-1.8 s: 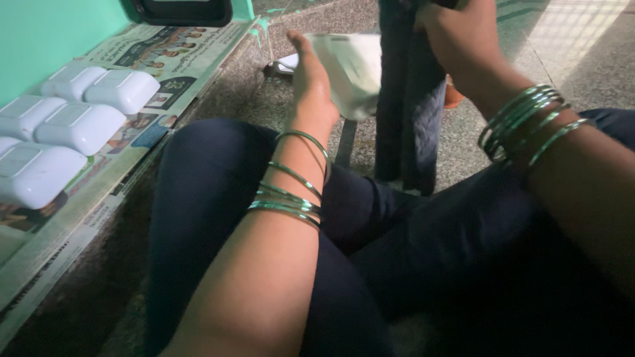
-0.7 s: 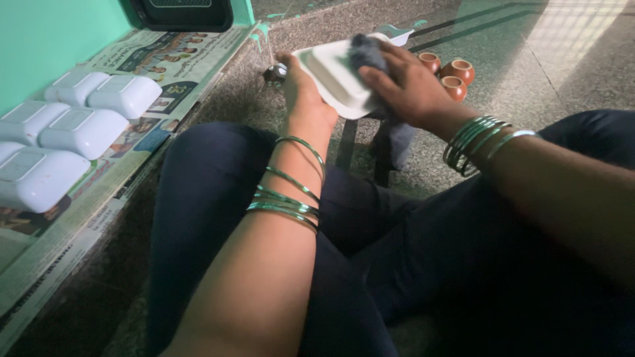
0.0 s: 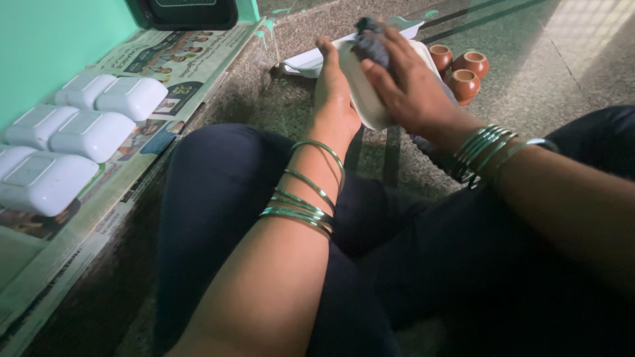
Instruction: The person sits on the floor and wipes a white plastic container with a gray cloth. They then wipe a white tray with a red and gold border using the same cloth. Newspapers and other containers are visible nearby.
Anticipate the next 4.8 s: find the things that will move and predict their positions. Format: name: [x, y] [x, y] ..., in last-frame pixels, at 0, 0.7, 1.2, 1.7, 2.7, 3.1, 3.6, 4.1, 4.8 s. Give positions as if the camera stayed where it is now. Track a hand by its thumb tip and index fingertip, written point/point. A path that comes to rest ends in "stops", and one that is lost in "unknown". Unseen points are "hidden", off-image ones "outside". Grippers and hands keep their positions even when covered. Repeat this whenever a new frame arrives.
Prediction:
gray cloth: [387, 67] [428, 75] [384, 63] [435, 91] [424, 92] [389, 77] [413, 94] [430, 100] [413, 106]
left hand: [317, 42]/[361, 46] [312, 31]/[361, 34] [318, 37]/[361, 38] [312, 34]/[358, 35] [311, 41]/[354, 42] [312, 40]/[357, 43] [320, 39]/[364, 43] [320, 30]/[360, 35] [347, 27]/[375, 42]
right hand: [370, 68]/[372, 35] [413, 43]/[431, 24] [367, 62]/[371, 26] [425, 36]/[450, 23] [403, 50]/[424, 30] [363, 76]/[364, 40] [388, 57]/[404, 30] [421, 38]/[441, 26] [409, 29]/[423, 18]

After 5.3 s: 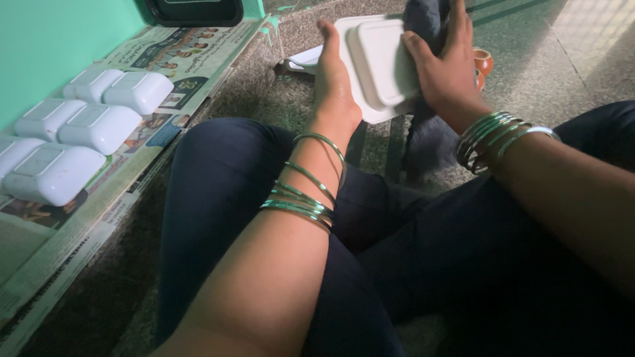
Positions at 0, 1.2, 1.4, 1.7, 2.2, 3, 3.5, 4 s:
white rectangular tray with printed picture: [389, 65] [344, 57] [341, 58] [344, 56] [372, 66] [400, 77] [395, 74] [387, 81]
gray cloth: [425, 94] [416, 114] [411, 102] [411, 94] [415, 112] [394, 114] [411, 110] [413, 87]
left hand: [320, 23]/[366, 22] [274, 69]/[310, 44] [269, 67]/[305, 46] [279, 64]/[313, 48] [308, 46]/[343, 38] [335, 42]/[373, 41] [328, 38]/[367, 42] [330, 44]/[369, 49]
right hand: [414, 35]/outside [396, 64]/[397, 55] [390, 67]/[385, 66] [408, 45]/[389, 58] [402, 46]/[402, 38] [362, 76]/[362, 45] [398, 51]/[405, 28] [398, 42]/[403, 15]

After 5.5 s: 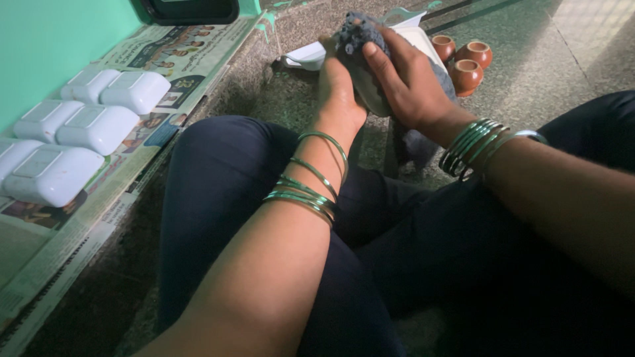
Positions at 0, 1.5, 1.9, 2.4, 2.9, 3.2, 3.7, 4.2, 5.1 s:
white rectangular tray with printed picture: [389, 69] [401, 79] [398, 89] [371, 65] [385, 69] [377, 65] [339, 67] [373, 72] [386, 68]
gray cloth: [382, 67] [425, 107] [409, 117] [396, 86] [431, 103] [431, 109] [408, 112] [381, 128] [416, 107]
left hand: [322, 40]/[363, 34] [344, 31]/[384, 40] [348, 41]/[378, 48] [308, 53]/[342, 42] [317, 30]/[358, 33] [304, 40]/[341, 35] [284, 80]/[309, 53] [314, 46]/[347, 40] [335, 25]/[370, 30]
right hand: [368, 51]/[367, 28] [413, 40]/[426, 25] [372, 72]/[372, 46] [384, 73]/[377, 42] [427, 39]/[437, 17] [425, 43]/[431, 24] [390, 60]/[389, 39] [351, 82]/[341, 52] [415, 37]/[421, 14]

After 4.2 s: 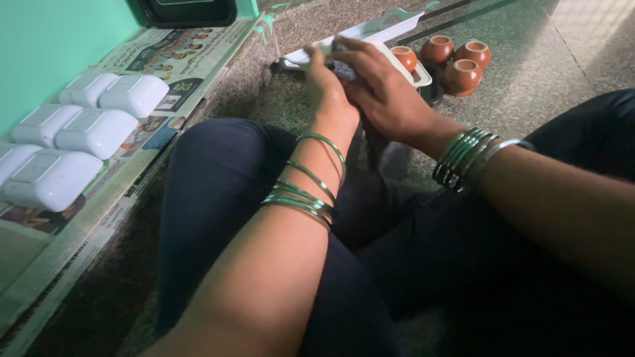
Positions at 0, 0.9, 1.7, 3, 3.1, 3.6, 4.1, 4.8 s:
white rectangular tray with printed picture: [369, 73] [382, 69] [425, 34] [352, 52] [336, 58] [228, 75] [3, 168] outside
gray cloth: [377, 129] [412, 107] [431, 138] [431, 138] [431, 138] [431, 138] hidden hidden
left hand: [309, 48]/[342, 42] [330, 27]/[365, 32] outside [243, 16]/[275, 38] [223, 25]/[261, 45] [80, 63]/[152, 71] outside outside
right hand: [346, 83]/[337, 54] [409, 38]/[416, 15] outside/[453, 20] [411, 29]/[399, 46] [394, 33]/[384, 53] [290, 61]/[287, 56] [99, 100]/[108, 113] outside

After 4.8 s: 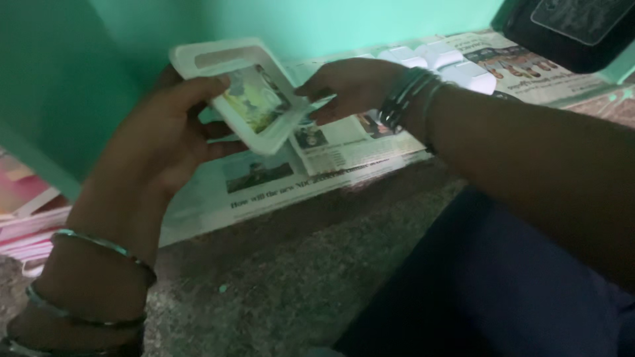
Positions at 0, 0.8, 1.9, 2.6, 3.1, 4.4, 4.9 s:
white rectangular tray with printed picture: [246, 96] [127, 123] [97, 133] [99, 134] [95, 137] [98, 135] [243, 120]
left hand: [222, 77]/[224, 60] [159, 134]/[89, 89] [125, 141]/[66, 114] [147, 177]/[92, 153] [144, 173]/[106, 161] [183, 185]/[135, 169] [174, 173]/[114, 159]
right hand: [306, 108]/[301, 91] [179, 140]/[171, 153] [160, 202]/[155, 182] [171, 225]/[153, 175] [177, 218]/[156, 178] [116, 147]/[123, 124] [253, 113]/[253, 99]

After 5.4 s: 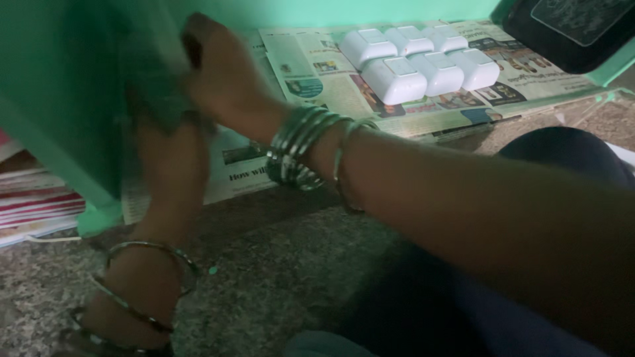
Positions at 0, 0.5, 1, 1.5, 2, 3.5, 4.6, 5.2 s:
white rectangular tray with printed picture: [171, 55] [122, 51] [114, 58] [110, 58] [125, 50] stops
left hand: [188, 105]/[168, 91] [186, 105]/[156, 89] [157, 111]/[100, 86] [160, 96]/[91, 78] [243, 135]/[175, 88] [288, 149]/[256, 94] [304, 96]/[297, 76] [244, 61]/[216, 49]
right hand: [180, 74]/[187, 54] [127, 92]/[126, 50] [146, 107]/[145, 74] [126, 100]/[114, 87] [230, 70]/[244, 45] [248, 96]/[259, 66] [293, 142]/[294, 112] [292, 137]/[295, 104]

